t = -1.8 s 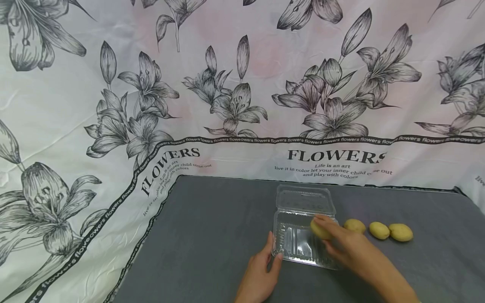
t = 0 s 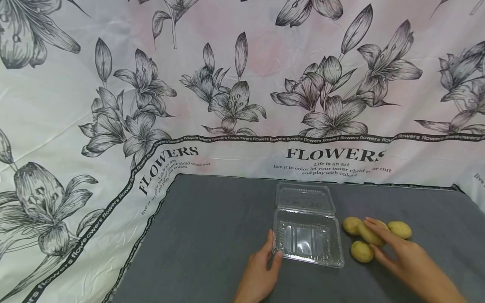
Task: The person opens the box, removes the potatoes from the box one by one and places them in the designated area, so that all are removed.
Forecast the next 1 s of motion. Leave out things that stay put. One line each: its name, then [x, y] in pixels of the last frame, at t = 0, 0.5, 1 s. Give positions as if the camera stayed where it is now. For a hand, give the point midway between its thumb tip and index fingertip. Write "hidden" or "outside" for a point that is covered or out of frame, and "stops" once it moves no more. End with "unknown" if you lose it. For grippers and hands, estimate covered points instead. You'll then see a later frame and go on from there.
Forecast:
oblong yellow potato: [371, 233] [385, 243] hidden
right hand: [369, 235] [382, 244] unknown

